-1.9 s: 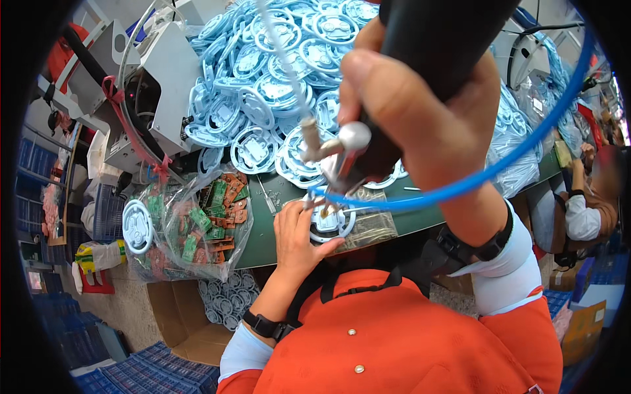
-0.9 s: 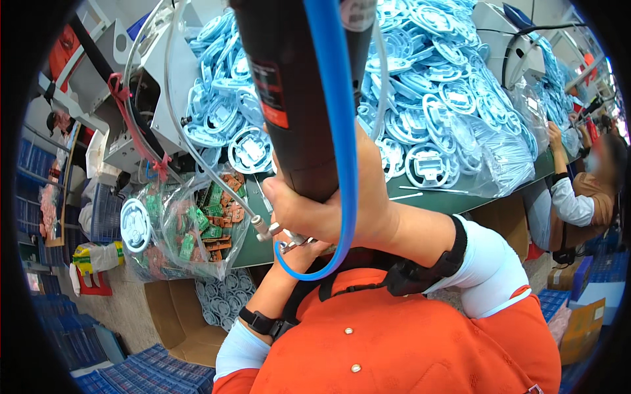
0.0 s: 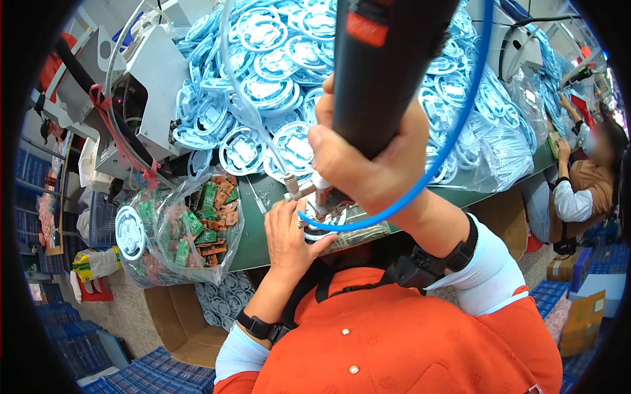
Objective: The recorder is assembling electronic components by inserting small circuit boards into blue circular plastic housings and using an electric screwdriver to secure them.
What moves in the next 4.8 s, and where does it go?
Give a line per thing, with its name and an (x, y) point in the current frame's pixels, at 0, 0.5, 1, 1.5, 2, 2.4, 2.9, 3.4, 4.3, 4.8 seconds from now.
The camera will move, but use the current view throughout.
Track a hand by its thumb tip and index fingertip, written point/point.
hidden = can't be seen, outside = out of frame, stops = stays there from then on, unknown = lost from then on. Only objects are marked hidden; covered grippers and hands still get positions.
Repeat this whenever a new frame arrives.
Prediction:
black electric screwdriver: (377, 89) (433, 49) (410, 75) (447, 38) (423, 12) stops
assembled blue wheel with rod: (319, 221) (319, 212) (310, 208) (313, 215) (317, 215) (289, 217) (284, 224) (228, 314) hidden hidden
blue circular housing base: (296, 148) (296, 148) (296, 148) (296, 148) (296, 148) (296, 148) (296, 148) (294, 150) (295, 142) (332, 210)
small green and brown circuit board: hidden hidden hidden hidden hidden hidden hidden hidden (252, 209) (293, 231)
left hand: (328, 239)/(305, 204) (333, 232)/(315, 193) (340, 230)/(346, 213) (330, 245)/(333, 222) (324, 236)/(307, 195) (293, 239)/(270, 209) (290, 244)/(273, 223) (231, 322)/(221, 295) (247, 207)/(247, 204) (285, 226)/(279, 221)
right hand: (310, 137)/(324, 86) (358, 72)/(367, 21) (349, 108)/(361, 65) (380, 51)/(388, 10) (401, 42)/(420, 19) (482, 97)/(489, 80) (285, 240)/(305, 228) (315, 166)/(307, 161) (335, 157)/(315, 145) (372, 217)/(358, 207)

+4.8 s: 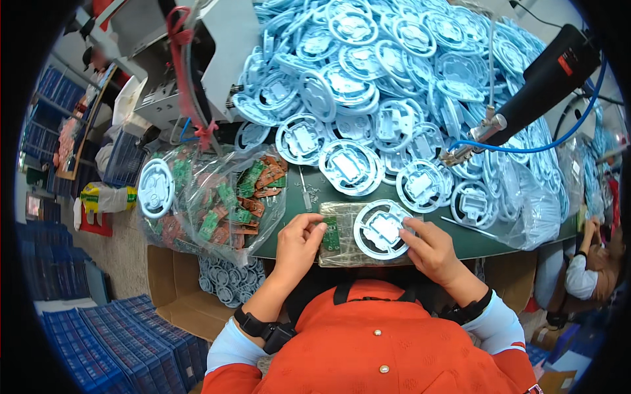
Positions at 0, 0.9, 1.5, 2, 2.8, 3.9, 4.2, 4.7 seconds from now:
blue circular housing base: (384, 230) (398, 224) (381, 222) (375, 229) stops
small green and brown circuit board: (330, 233) (323, 243) (334, 248) (365, 231) stops
thin pale blue rod: (471, 229) (471, 229) (471, 229) (471, 229) (470, 227) (455, 231) (436, 233) (431, 233)
left hand: (325, 227)/(318, 219) (318, 235)/(309, 229) (327, 253)/(330, 245) (357, 235)/(364, 225) (362, 252)/(367, 228) (371, 257)/(364, 225) stops
right hand: (412, 243)/(404, 231) (395, 259)/(389, 245) (404, 238)/(403, 226) (393, 255)/(391, 243) (460, 239)/(461, 237) (443, 232)/(446, 232) (415, 237)/(418, 232) (409, 237)/(411, 231)

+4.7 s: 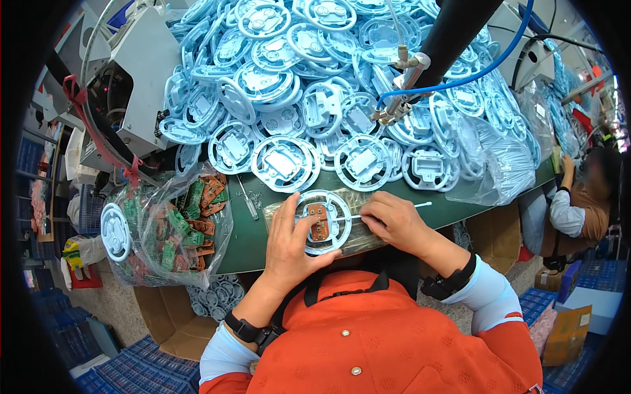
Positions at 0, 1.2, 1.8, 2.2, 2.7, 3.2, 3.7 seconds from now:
black electric screwdriver: (454, 32) (474, 40) (457, 74) (458, 73) (458, 72) (504, 47) (425, 69)
left hand: (333, 251)/(316, 217) (333, 232)/(317, 216) (332, 224)/(320, 216) (330, 225)/(319, 210) (331, 224)/(319, 216) (321, 221)/(313, 217) (322, 227)/(315, 213)
right hand: (366, 219)/(366, 213) (415, 37)/outside (361, 123)/(377, 20) unknown

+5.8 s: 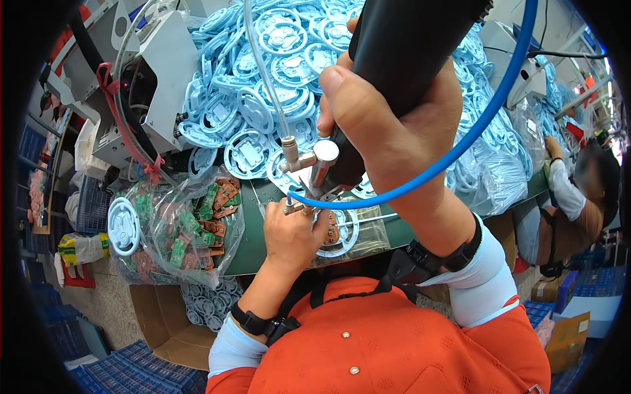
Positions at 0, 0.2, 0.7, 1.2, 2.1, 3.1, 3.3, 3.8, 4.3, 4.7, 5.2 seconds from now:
black electric screwdriver: hidden (403, 62) (403, 66) (399, 72) (484, 86) (488, 118) (461, 127) (514, 203) (510, 81) (480, 45) (467, 44)
left hand: (322, 210)/(320, 199) (322, 212)/(317, 207) (311, 216)/(306, 212) (323, 262)/(324, 235) (329, 254)/(327, 229) (331, 252)/(328, 222) (334, 252)/(330, 220) (336, 250)/(329, 226) (331, 253)/(329, 228) (268, 190)/(266, 174) (250, 111)/(244, 90)

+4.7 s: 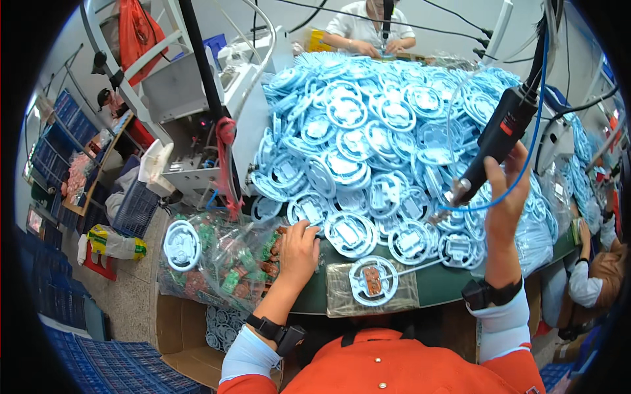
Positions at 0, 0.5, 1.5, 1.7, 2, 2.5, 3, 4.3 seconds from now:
blue circular housing base: (374, 281) (374, 281) (371, 281) (368, 283) (364, 287) (362, 287) (364, 292) (366, 291)
small green and brown circuit board: (373, 281) (373, 281) (371, 281) (368, 283) (364, 287) (361, 290) hidden hidden
thin pale blue rod: (414, 269) (414, 269) hidden hidden hidden (425, 270) hidden (396, 278)
blue steering wheel cover: (320, 176) (316, 176) (400, 257) (401, 276) (397, 277) (384, 283) (363, 286) (360, 275)
left hand: (320, 245)/(321, 231) (312, 174)/(309, 155) (346, 283)/(341, 271) (350, 292)/(347, 277) (347, 279)/(341, 265) (363, 274)/(350, 265) (343, 288)/(347, 280) (347, 286)/(345, 282)
right hand: (491, 162)/(505, 140) (405, 247)/(406, 231) (397, 294)/(405, 228) (407, 305)/(405, 247) (406, 306)/(400, 249) (398, 310)/(386, 257) (387, 307)/(359, 262) (380, 300)/(363, 251)

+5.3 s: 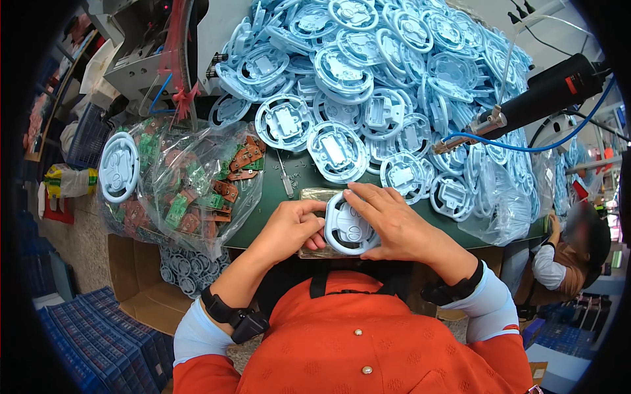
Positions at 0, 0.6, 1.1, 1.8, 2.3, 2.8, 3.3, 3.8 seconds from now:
black electric screwdriver: (544, 96) (544, 96) (544, 96) (545, 98) (515, 102) (554, 97) (463, 90) (563, 123)
thin pale blue rod: hidden hidden (424, 223) (406, 236) (403, 236) (406, 236) (395, 234) (406, 235)
left hand: (323, 220)/(330, 208) (323, 220)/(330, 211) (327, 219)/(324, 216) (326, 239)/(332, 217) (335, 250)/(341, 212) (337, 249)/(326, 197) (337, 253)/(320, 202) (337, 248)/(332, 196)
right hand: (368, 253)/(348, 193) (367, 254)/(343, 196) (372, 248)/(358, 196) (504, 100)/(508, 46) (445, 107)/(466, 63) (530, 93)/(515, 25) (379, 107)/(400, 47) (538, 103)/(529, 50)

